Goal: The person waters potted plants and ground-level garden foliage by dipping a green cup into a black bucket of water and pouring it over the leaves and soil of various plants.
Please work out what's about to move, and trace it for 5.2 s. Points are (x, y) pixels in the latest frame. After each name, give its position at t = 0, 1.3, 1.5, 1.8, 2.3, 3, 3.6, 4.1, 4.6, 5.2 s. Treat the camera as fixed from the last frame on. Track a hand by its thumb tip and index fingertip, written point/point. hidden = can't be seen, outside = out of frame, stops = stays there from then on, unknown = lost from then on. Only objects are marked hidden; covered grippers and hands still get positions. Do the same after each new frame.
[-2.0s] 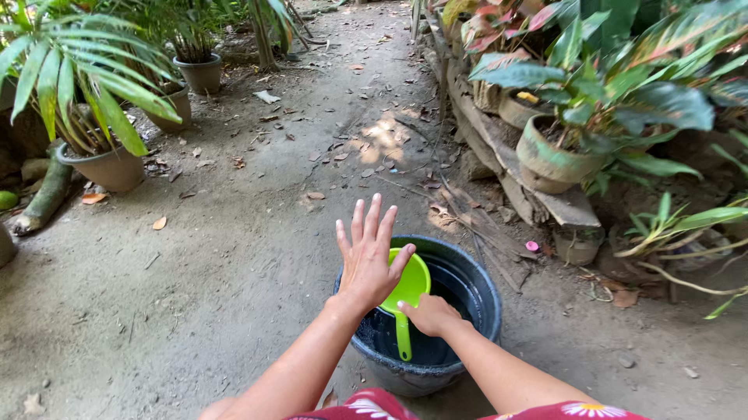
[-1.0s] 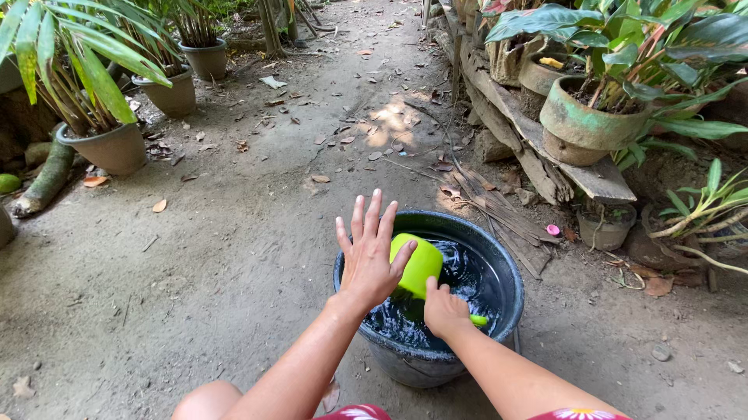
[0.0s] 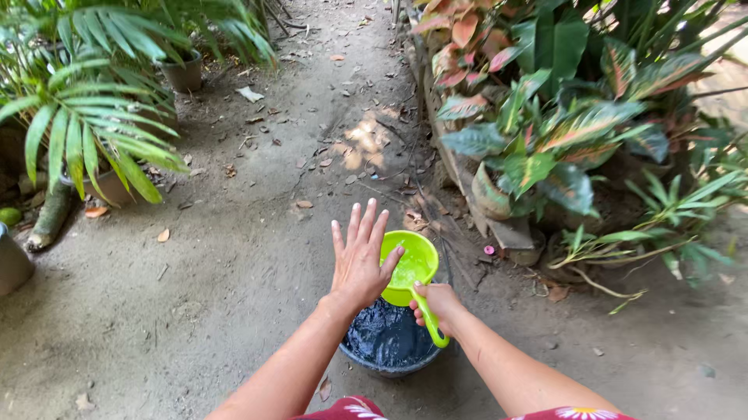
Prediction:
green plastic cup with handle: (409, 267) (445, 231) (459, 221) (483, 198) (550, 182) (564, 199) (575, 204) (577, 174) (579, 140) (560, 108)
left hand: (401, 251)/(384, 211) (383, 204)/(383, 162) (400, 185)/(401, 144) (442, 149)/(447, 112) (490, 138)/(508, 114) (513, 129)/(535, 112) (519, 132)/(542, 118) (541, 138)/(560, 131) (565, 155)/(575, 159) (574, 172)/(577, 178)
right hand: (416, 283)/(413, 296) (446, 251)/(439, 258) (458, 242)/(451, 249) (479, 219)/(472, 224) (536, 201)/(539, 200) (545, 216)/(548, 216) (559, 221)/(565, 221) (572, 193)/(572, 197) (575, 164)/(574, 168) (553, 137)/(552, 142)

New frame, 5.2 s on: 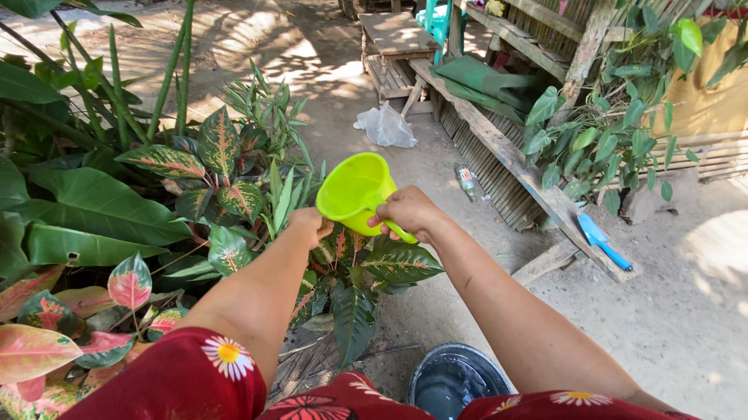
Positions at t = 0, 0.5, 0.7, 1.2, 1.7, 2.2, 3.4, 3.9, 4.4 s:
green plastic cup with handle: (356, 194) (362, 191) (356, 188) (349, 189) (269, 196) (203, 214) (237, 189) (246, 192) (248, 177)
left hand: (323, 213)/(324, 213) (314, 215)/(313, 219) (316, 223)/(316, 225) (284, 208)/(288, 209) (214, 222)/(217, 230) (177, 257)/(180, 259) (221, 219)/(222, 221) (228, 219)/(225, 224) (212, 209)/(212, 210)
right hand: (377, 214)/(376, 217) (385, 209)/(382, 212) (381, 207)/(381, 205) (373, 199)/(369, 206) (292, 211)/(293, 214) (235, 233)/(240, 228) (264, 205)/(270, 193) (274, 212)/(280, 197) (277, 192)/(276, 193)

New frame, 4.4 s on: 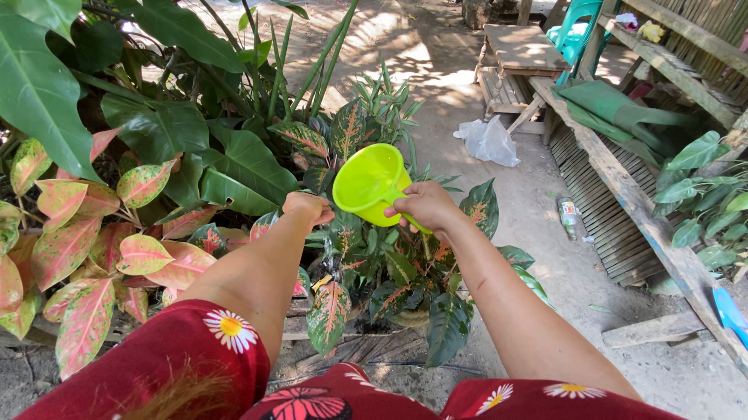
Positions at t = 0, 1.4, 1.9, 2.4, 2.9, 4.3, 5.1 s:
green plastic cup with handle: (373, 184) (384, 206) (332, 206) (277, 202) (275, 195) (290, 200) (372, 199)
left hand: (324, 201)/(324, 202) (305, 225)/(310, 228) (264, 228)/(267, 230) (245, 237)/(251, 238) (261, 220)/(265, 219) (269, 225)/(279, 225) (322, 214)/(327, 214)
right hand: (396, 205)/(393, 205) (402, 219)/(400, 221) (357, 218)/(353, 219) (297, 226)/(304, 207) (294, 222)/(303, 203) (307, 226)/(317, 207) (379, 225)/(392, 209)

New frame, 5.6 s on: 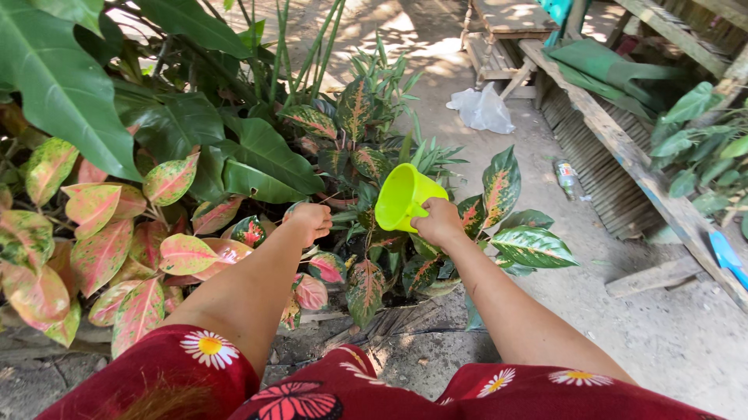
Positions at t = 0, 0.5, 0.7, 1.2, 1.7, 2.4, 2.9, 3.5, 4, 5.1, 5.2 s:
green plastic cup with handle: (408, 198) (363, 206) (330, 208) (304, 195) (308, 189) (323, 202) (244, 169) (160, 149) (203, 144) (241, 161) (228, 160)
left hand: (326, 209)/(329, 211) (272, 226)/(276, 227) (260, 232)/(264, 233) (225, 242)/(231, 241) (229, 230)/(241, 231) (237, 233)/(251, 231) (181, 211)/(188, 203) (170, 185)/(179, 182) (165, 175)/(174, 177) (183, 221)/(193, 212) (186, 220)/(196, 210)
right hand: (414, 221)/(426, 206) (381, 217)/(385, 207) (350, 224)/(355, 210) (317, 218)/(324, 199) (323, 199)/(332, 187) (341, 207)/(341, 208) (268, 189)/(274, 177) (187, 173)/(186, 148) (219, 168)/(226, 152) (246, 182)/(257, 166) (233, 182)/(243, 165)

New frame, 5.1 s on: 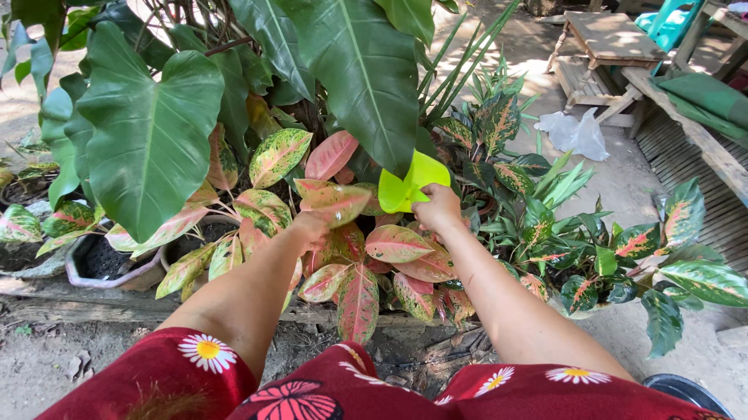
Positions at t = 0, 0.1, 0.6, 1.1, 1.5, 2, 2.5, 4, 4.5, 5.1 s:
green plastic cup with handle: (411, 183) (399, 181) (381, 181) (353, 163) (379, 163) (382, 173) (411, 199) (743, 320) outside outside
left hand: (326, 226)/(333, 218) (328, 226)/(337, 217) (330, 232)/(330, 210) (328, 228)/(338, 218) (323, 228)/(331, 209) (341, 224)/(344, 207) (376, 211)/(374, 202) (631, 318)/(609, 291) (696, 384)/(664, 352) outside
right hand: (415, 205)/(423, 189) (403, 203)/(410, 187) (389, 198)/(396, 186) (368, 194)/(373, 176) (389, 186)/(396, 171) (395, 209)/(397, 190) (431, 210)/(425, 209) outside/(742, 359) outside outside

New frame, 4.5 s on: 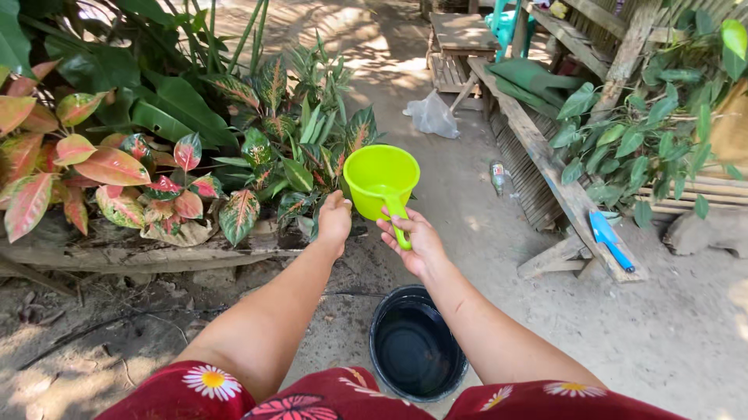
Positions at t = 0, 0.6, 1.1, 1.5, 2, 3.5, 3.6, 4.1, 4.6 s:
green plastic cup with handle: (381, 181) (370, 223) (354, 291) (354, 313) (335, 333) (153, 260) (133, 252) (35, 185) outside
left hand: (344, 199)/(339, 189) (310, 250)/(301, 238) (300, 262)/(291, 252) (280, 267)/(274, 259) (278, 277)/(273, 270) (57, 298)/(49, 292) (31, 289)/(22, 284) outside outside
right hand: (394, 215)/(390, 203) (381, 266)/(382, 250) (361, 318)/(367, 304) (367, 351)/(364, 337) (348, 345)/(341, 350) (191, 265)/(191, 279) (170, 256)/(172, 270) (73, 194)/(79, 210) outside

